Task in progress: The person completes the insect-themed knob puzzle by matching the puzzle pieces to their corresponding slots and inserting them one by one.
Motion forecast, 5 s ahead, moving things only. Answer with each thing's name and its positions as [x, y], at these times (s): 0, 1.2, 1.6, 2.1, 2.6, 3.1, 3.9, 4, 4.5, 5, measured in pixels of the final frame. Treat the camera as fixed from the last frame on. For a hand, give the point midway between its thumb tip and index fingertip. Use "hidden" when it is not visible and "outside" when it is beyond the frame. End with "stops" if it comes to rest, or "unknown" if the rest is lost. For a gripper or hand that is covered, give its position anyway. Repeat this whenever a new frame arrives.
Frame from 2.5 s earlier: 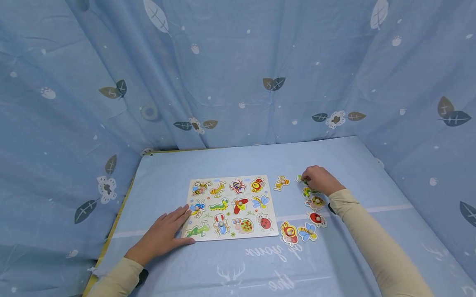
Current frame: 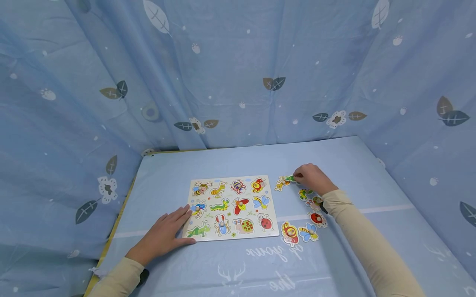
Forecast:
green grasshopper puzzle piece: [291, 179] [274, 182] [268, 183] [260, 185] [254, 188] [246, 191] [234, 199] [233, 200] [225, 204] [218, 209]
right hand: [291, 179] [274, 183] [268, 185] [261, 187] [253, 189] [246, 193] [236, 200] [235, 201] [228, 205] [220, 209]

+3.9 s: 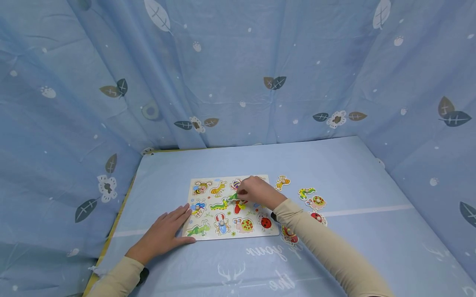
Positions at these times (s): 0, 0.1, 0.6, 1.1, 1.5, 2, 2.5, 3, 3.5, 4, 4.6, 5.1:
green grasshopper puzzle piece: [234, 198] [233, 199] [225, 203] [219, 208] [213, 212] [205, 219] [201, 223] [197, 228] stops
right hand: [236, 200] [235, 200] [228, 204] [220, 209] [214, 213] [207, 219] [204, 222] [200, 226] [197, 229] stops

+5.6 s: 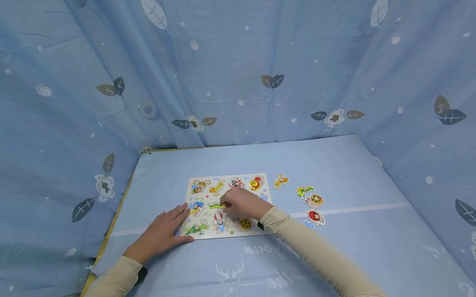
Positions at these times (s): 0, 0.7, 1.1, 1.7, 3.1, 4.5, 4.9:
orange ant puzzle piece: [280, 181] [280, 181] [279, 181] [280, 180] [279, 181] [264, 178] [257, 178]
right hand: [223, 211] [272, 185] [278, 181] [280, 181] [277, 180] [262, 177] [254, 178]

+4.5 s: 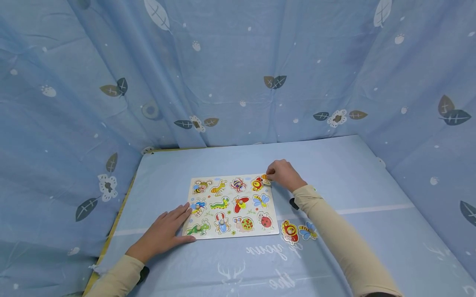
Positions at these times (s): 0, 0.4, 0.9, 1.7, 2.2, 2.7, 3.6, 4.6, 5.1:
orange ant puzzle piece: [266, 178] [259, 178] [251, 179] [239, 182] [233, 183] [228, 185] [219, 188] [216, 189] [215, 189]
right hand: [264, 177] [256, 178] [247, 180] [236, 182] [230, 184] [225, 186] [217, 188] stops

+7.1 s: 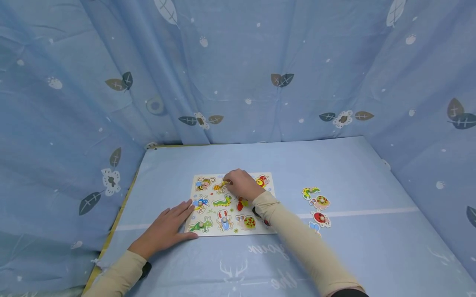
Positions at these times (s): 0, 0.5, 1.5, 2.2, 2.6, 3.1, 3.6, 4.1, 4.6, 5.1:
red and yellow butterfly puzzle piece: hidden [293, 231] [292, 232] [292, 230] [291, 230] [290, 227] [287, 219] [278, 206] [271, 195] [268, 190]
right hand: [223, 185] [258, 182] [291, 230] [289, 235] [289, 235] [291, 230] [287, 221] [276, 208] [269, 195] [266, 190]

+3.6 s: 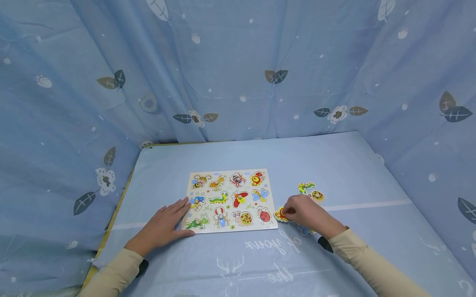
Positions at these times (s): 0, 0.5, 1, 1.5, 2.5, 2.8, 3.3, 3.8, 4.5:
red and yellow butterfly puzzle piece: [283, 214] [274, 202] [267, 192] [264, 187] [259, 181] stops
right hand: [283, 217] [272, 204] [265, 192] [262, 187] [258, 182] [257, 181] [257, 179] [254, 179] [253, 180]

